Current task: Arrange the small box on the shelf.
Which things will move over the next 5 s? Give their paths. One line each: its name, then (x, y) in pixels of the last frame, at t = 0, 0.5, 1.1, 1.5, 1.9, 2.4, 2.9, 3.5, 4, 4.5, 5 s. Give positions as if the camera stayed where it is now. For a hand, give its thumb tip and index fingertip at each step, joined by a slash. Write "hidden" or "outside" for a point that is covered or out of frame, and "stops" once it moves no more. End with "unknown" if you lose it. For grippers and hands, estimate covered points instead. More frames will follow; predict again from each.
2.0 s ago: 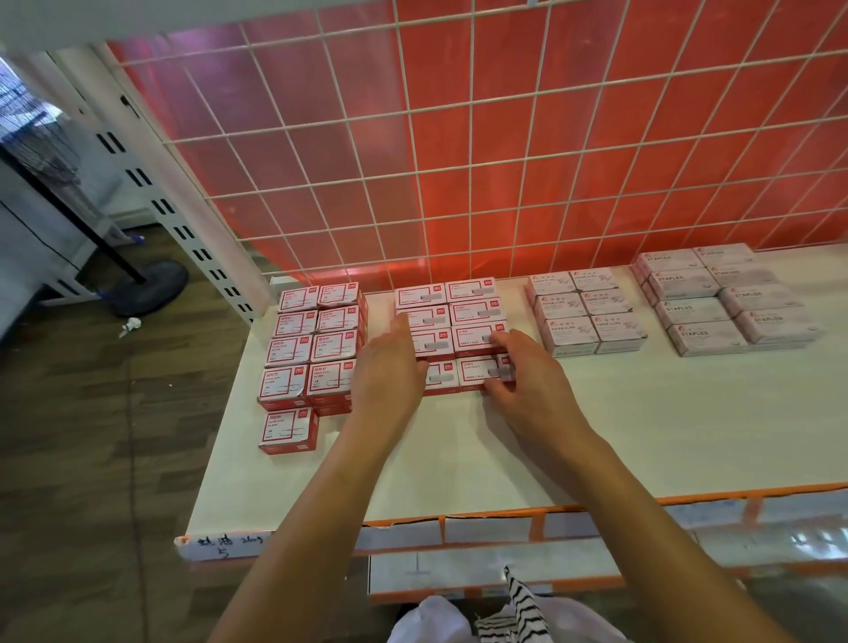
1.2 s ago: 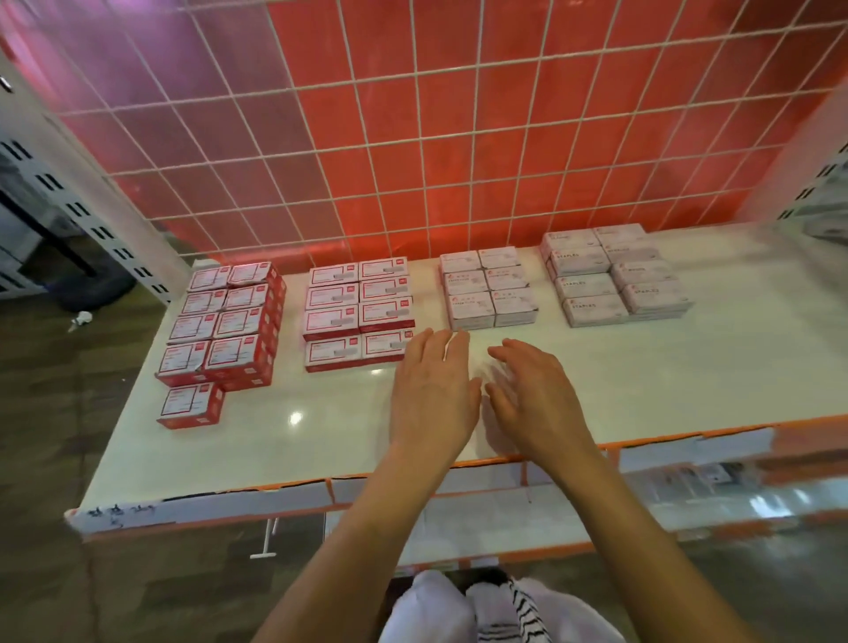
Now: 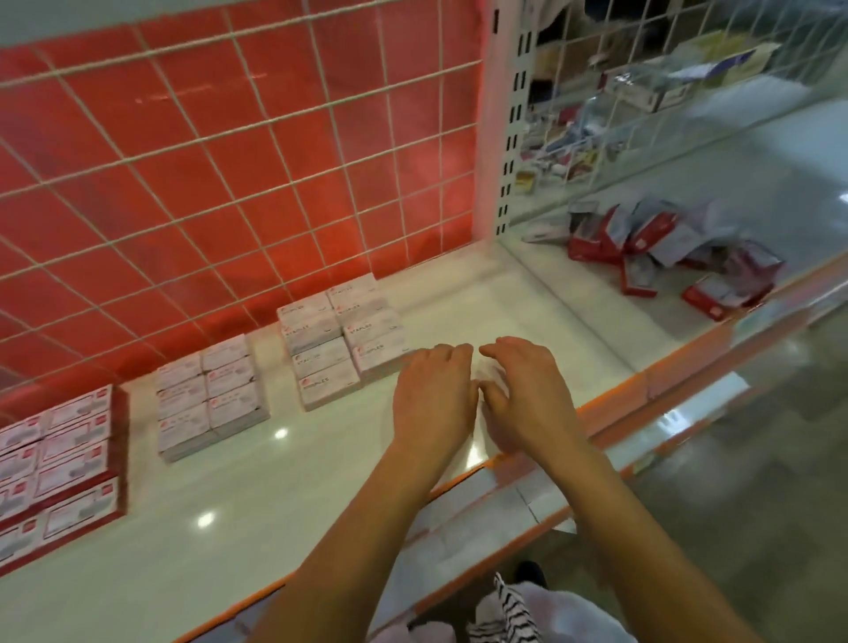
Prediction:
long red-and-white staple box: (639, 274) (639, 274) (643, 271) (635, 280) (608, 289) (537, 306) (439, 353) (301, 435) (133, 512) (11, 553) outside
short red-and-white box: (712, 297) (712, 297) (701, 294) (674, 293) (655, 299) (591, 308) (498, 342) (364, 421) (235, 484) (146, 523) (135, 530)
left hand: (470, 375)/(467, 344) (591, 333)/(582, 310) (646, 308)/(660, 273) (628, 306)/(631, 291) (611, 300)/(597, 287) (540, 314)/(525, 292) (437, 374)/(414, 342) (288, 465)/(269, 425) (104, 549)/(87, 501) outside outside
right hand: (486, 375)/(483, 342) (605, 349)/(603, 322) (700, 318)/(714, 294) (673, 295)/(676, 281) (652, 308)/(669, 286) (586, 320)/(595, 285) (497, 359)/(498, 318) (360, 439)/(362, 392) (223, 511)/(235, 450) (134, 543)/(144, 486) (129, 548)/(132, 491)

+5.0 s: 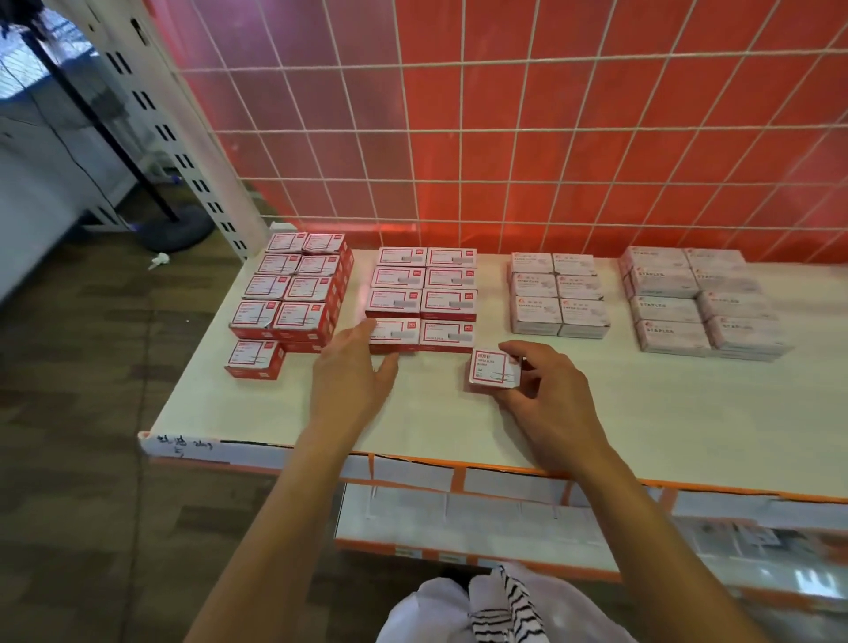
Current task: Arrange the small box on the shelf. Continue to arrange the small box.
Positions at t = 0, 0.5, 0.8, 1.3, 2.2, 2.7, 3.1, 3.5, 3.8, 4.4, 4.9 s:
short red-and-white box: (494, 370) (495, 379) (492, 378) (448, 367) (334, 369) (320, 367) (314, 360) (314, 359) (312, 359) (308, 357) (304, 358)
left hand: (399, 346)/(381, 320) (418, 335)/(372, 314) (421, 336)/(367, 307) (415, 347)/(354, 294) (295, 382)/(292, 363) (256, 369)/(232, 336) (266, 367)/(227, 320) (269, 364)/(237, 320) (272, 366)/(230, 315) (287, 382)/(239, 322) (315, 385)/(307, 335)
right hand: (490, 381)/(500, 340) (497, 390)/(500, 345) (495, 390)/(495, 345) (439, 381)/(451, 336) (317, 384)/(338, 340) (303, 378)/(317, 338) (301, 371)/(321, 340) (298, 369)/(321, 338) (292, 368)/(318, 340) (287, 366)/(319, 344) (331, 365)/(355, 338)

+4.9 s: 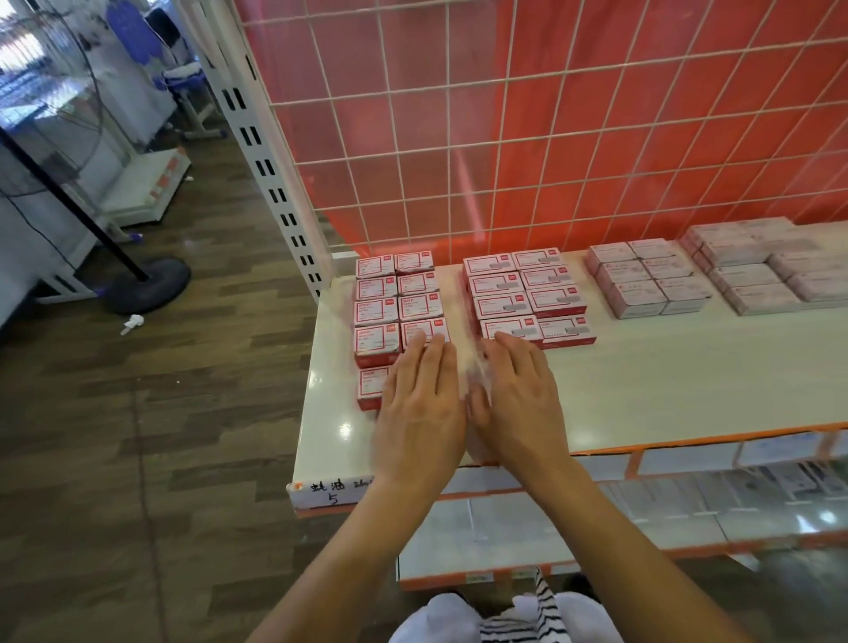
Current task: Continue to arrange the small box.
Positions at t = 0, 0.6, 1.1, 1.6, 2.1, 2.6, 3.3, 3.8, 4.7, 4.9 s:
left hand: (452, 401)/(440, 351) (498, 423)/(500, 361) (648, 394)/(655, 345) outside outside outside outside outside outside outside
right hand: (470, 377)/(487, 346) (486, 391)/(500, 348) (663, 409)/(678, 370) outside outside outside outside outside outside outside

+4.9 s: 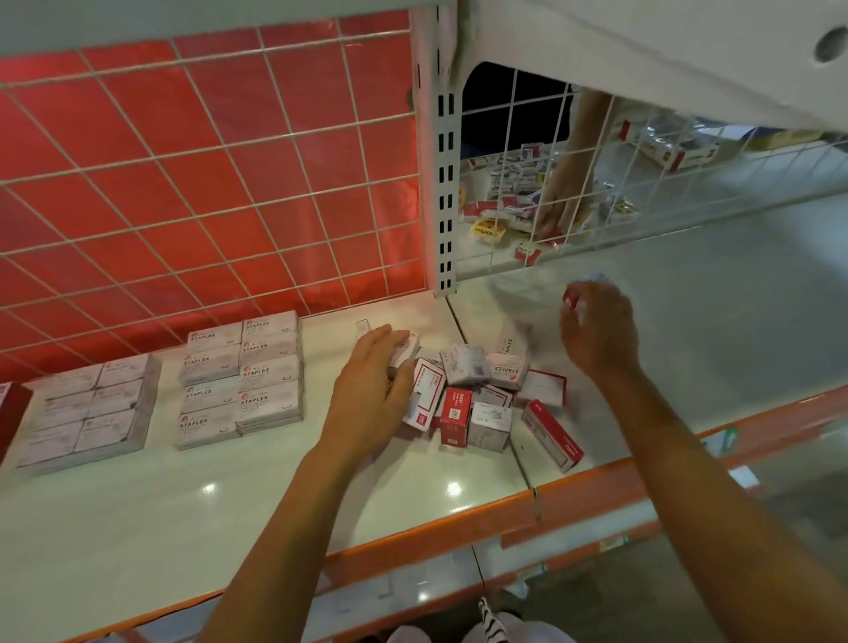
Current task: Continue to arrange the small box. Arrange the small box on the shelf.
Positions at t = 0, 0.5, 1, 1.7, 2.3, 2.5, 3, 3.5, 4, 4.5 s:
short red-and-white box: (580, 294) (577, 301) (577, 321) (361, 392) (162, 510) (156, 516) (150, 487) (66, 505) outside outside
white staples box: (404, 349) (411, 345) (403, 345) (287, 433) (55, 560) (60, 562) (67, 546) outside outside outside
left hand: (412, 357)/(406, 326) (414, 358)/(398, 325) (406, 364)/(387, 323) (291, 471)/(261, 417) (64, 595)/(35, 538) (66, 596)/(41, 539) (68, 580)/(45, 525) outside outside outside
right hand: (565, 304)/(570, 293) (569, 308)/(581, 286) (561, 334)/(581, 309) (348, 425)/(344, 372) (127, 485)/(135, 520) (130, 482)/(115, 520) (126, 525)/(124, 471) (35, 541)/(49, 492) outside outside

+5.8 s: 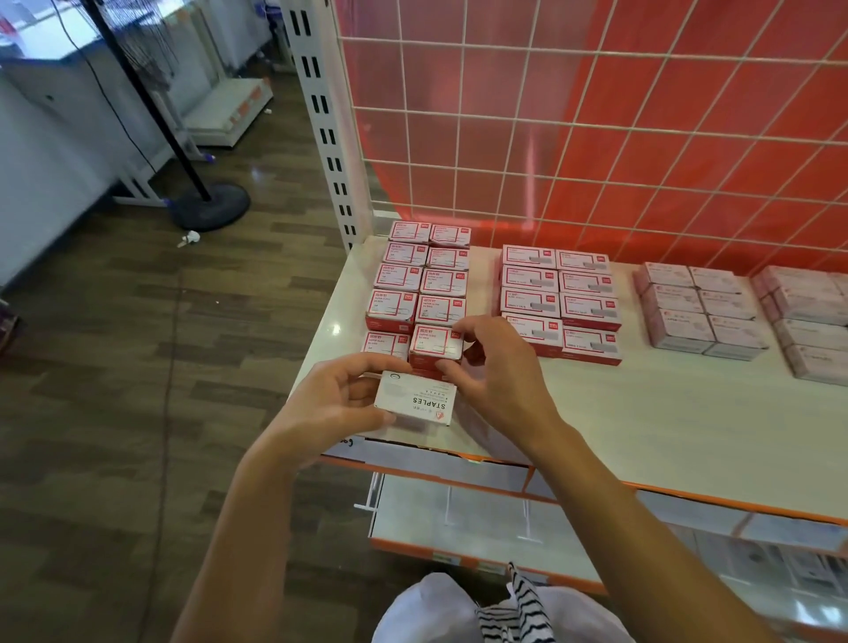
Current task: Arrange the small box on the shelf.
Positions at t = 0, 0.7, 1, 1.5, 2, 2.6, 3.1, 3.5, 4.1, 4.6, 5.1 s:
white staples box: (415, 398) (507, 367) (571, 358) (679, 347) (727, 358) (761, 355) (747, 349) (735, 343) (715, 360) (747, 384) (807, 353)
left hand: (396, 421)/(406, 371) (490, 394)/(492, 339) (561, 362)/(544, 321) (707, 374)/(665, 312) (727, 370)/(728, 336) (759, 366)/(738, 338) (718, 349)/(718, 334) (729, 337)/(703, 321) (731, 380)/(728, 318) (770, 408)/(758, 353) (825, 362)/(792, 319)
right hand: (436, 359)/(449, 326) (531, 391)/(540, 334) (605, 365)/(604, 337) (692, 383)/(717, 358) (775, 386)/(804, 336) (755, 377)/(773, 327) (774, 367)/(791, 317) (749, 384)/(780, 341) (759, 373)/(782, 319) (773, 400)/(777, 348) outside

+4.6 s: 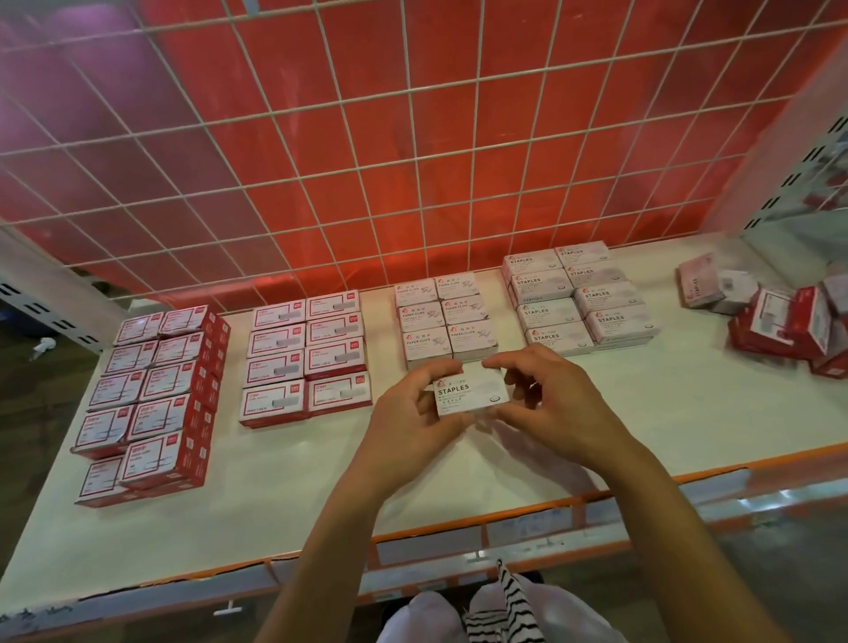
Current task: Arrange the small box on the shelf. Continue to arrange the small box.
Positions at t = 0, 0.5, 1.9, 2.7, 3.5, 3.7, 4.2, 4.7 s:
white staples box: (470, 391) (522, 341) (566, 303) (553, 306) stops
long red-and-white staple box: (770, 316) (770, 316) (770, 316) (780, 310) (774, 328) (772, 329) (752, 346) (656, 367)
long red-and-white staple box: (811, 320) (811, 320) (811, 320) (808, 318) (813, 313) (813, 320) (789, 334) (687, 339)
left hand: (478, 415)/(461, 364) (523, 352)/(501, 314) (597, 327)/(580, 279) (813, 348)/(752, 303) (788, 349)/(782, 287) (795, 355)/(789, 300) (760, 354)/(767, 303) (653, 376)/(658, 331)
right hand: (486, 404)/(478, 353) (577, 369)/(576, 333) (658, 371)/(648, 347) outside/(844, 309) (827, 323)/(818, 320) (821, 332)/(825, 322) (788, 358)/(818, 332) (703, 366)/(716, 322)

